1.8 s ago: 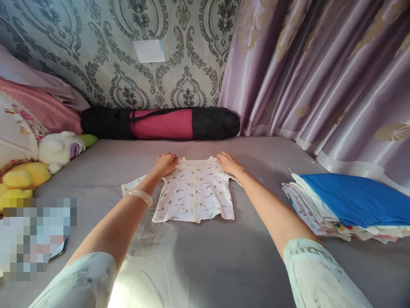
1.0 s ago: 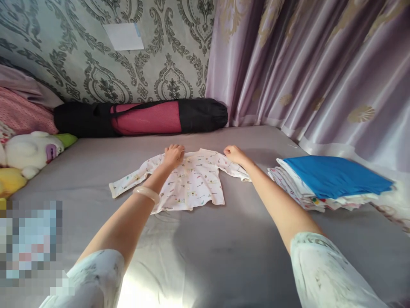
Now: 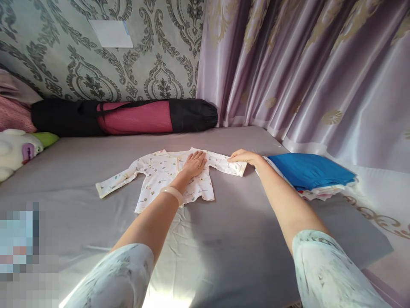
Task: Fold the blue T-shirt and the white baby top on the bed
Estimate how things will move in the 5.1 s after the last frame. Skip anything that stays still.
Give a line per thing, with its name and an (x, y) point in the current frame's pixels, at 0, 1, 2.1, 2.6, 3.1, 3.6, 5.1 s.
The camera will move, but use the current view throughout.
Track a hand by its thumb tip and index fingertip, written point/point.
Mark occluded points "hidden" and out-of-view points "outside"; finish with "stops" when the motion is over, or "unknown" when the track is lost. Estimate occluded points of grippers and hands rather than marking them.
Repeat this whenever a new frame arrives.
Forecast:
left hand: (205, 160)/(205, 154) (208, 161)/(205, 153) (208, 161)/(205, 153) (170, 179)/(171, 170) (101, 177)/(100, 177) unknown
right hand: (226, 163)/(230, 162) (234, 157)/(230, 155) (231, 167)/(235, 160) (182, 155)/(189, 148) (180, 153)/(189, 148) (151, 160)/(151, 155) (146, 163)/(150, 154)

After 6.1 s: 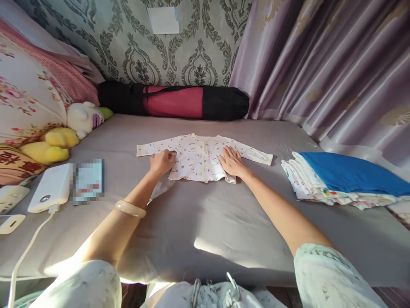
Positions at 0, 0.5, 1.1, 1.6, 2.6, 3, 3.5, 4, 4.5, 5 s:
left hand: (173, 157)/(171, 159) (180, 168)/(173, 175) (180, 171)/(173, 174) unknown
right hand: (220, 157)/(223, 149) (233, 168)/(236, 171) (233, 174)/(235, 177) (237, 176)/(238, 173) (209, 169)/(209, 158) (210, 169)/(209, 158) (240, 154)/(233, 150) (239, 151)/(232, 151) (234, 143)/(229, 140) (233, 140)/(231, 141)

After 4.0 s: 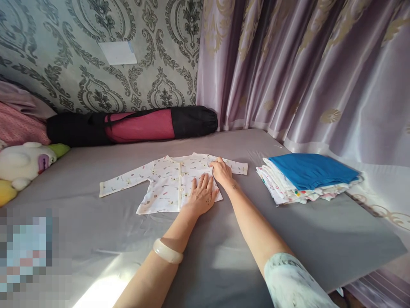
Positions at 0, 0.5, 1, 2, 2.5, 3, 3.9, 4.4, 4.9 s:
left hand: (218, 190)/(213, 178) (216, 184)/(214, 179) (219, 191)/(214, 178) (208, 184)/(195, 173) (216, 187)/(207, 175) (215, 188)/(211, 177) (211, 169)/(208, 157) (213, 172)/(210, 155) (199, 162)/(194, 153)
right hand: (215, 166)/(209, 167) (210, 159)/(205, 156) (209, 155)/(208, 156) (191, 161)/(193, 154) (230, 157)/(228, 155) (238, 164)/(240, 162) (239, 147)/(237, 147) (218, 140)/(218, 142) (206, 146)/(206, 147)

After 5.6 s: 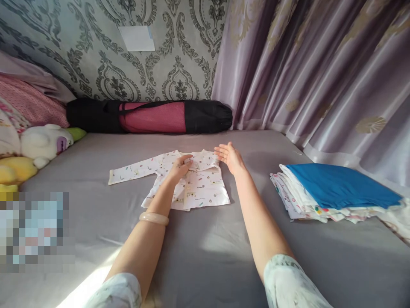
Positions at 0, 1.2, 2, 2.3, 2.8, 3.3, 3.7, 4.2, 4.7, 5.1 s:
left hand: (193, 161)/(192, 157) (183, 166)/(185, 159) (179, 180)/(183, 172) (170, 171)/(173, 165) (167, 170)/(170, 166) (164, 168)/(168, 165) (162, 167)/(166, 165) (155, 165)/(159, 163) (123, 170)/(121, 169) (120, 175)/(110, 179)
right hand: (229, 142)/(218, 145) (211, 163)/(213, 155) (202, 160)/(209, 153) (178, 163)/(183, 154) (176, 165)/(180, 157) (167, 160)/(171, 152) (167, 160)/(171, 153) (197, 151)/(203, 147) (200, 156)/(207, 151) (174, 157)/(171, 153)

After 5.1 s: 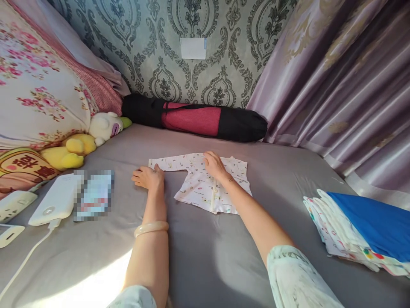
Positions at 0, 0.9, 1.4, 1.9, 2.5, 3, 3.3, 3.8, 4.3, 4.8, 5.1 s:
left hand: (157, 165)/(148, 167) (156, 153)/(158, 149) (173, 145)/(174, 140) (205, 152)/(206, 148) (196, 173)/(199, 157) (194, 173)/(198, 158) (202, 168)/(206, 157) (208, 170)/(203, 162) (194, 165)/(197, 157) (183, 168)/(184, 166) (189, 172)/(188, 172)
right hand: (205, 158)/(202, 155) (186, 170)/(190, 158) (192, 160)/(194, 152) unknown

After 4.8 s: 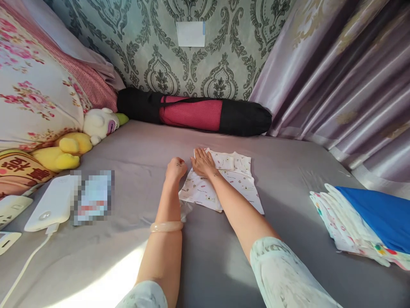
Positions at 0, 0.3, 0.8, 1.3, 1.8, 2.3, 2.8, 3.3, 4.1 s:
white patterned baby top: (220, 180) (219, 179) (219, 179) (219, 179) (219, 179) (220, 181) (220, 181) (221, 173) (221, 162)
left hand: (184, 166)/(185, 164) (191, 170)/(190, 170) (191, 172)/(191, 170) (193, 169)/(187, 167) (190, 180)/(184, 176) (192, 193)/(187, 176) (179, 201)/(192, 189) unknown
right hand: (191, 158)/(195, 150) (202, 149)/(201, 145) (216, 162)/(216, 155) (237, 194)/(235, 181) (248, 211)/(240, 197) (263, 219)/(251, 214) (263, 215)/(248, 209) (258, 193)/(250, 191) (251, 160)/(246, 156)

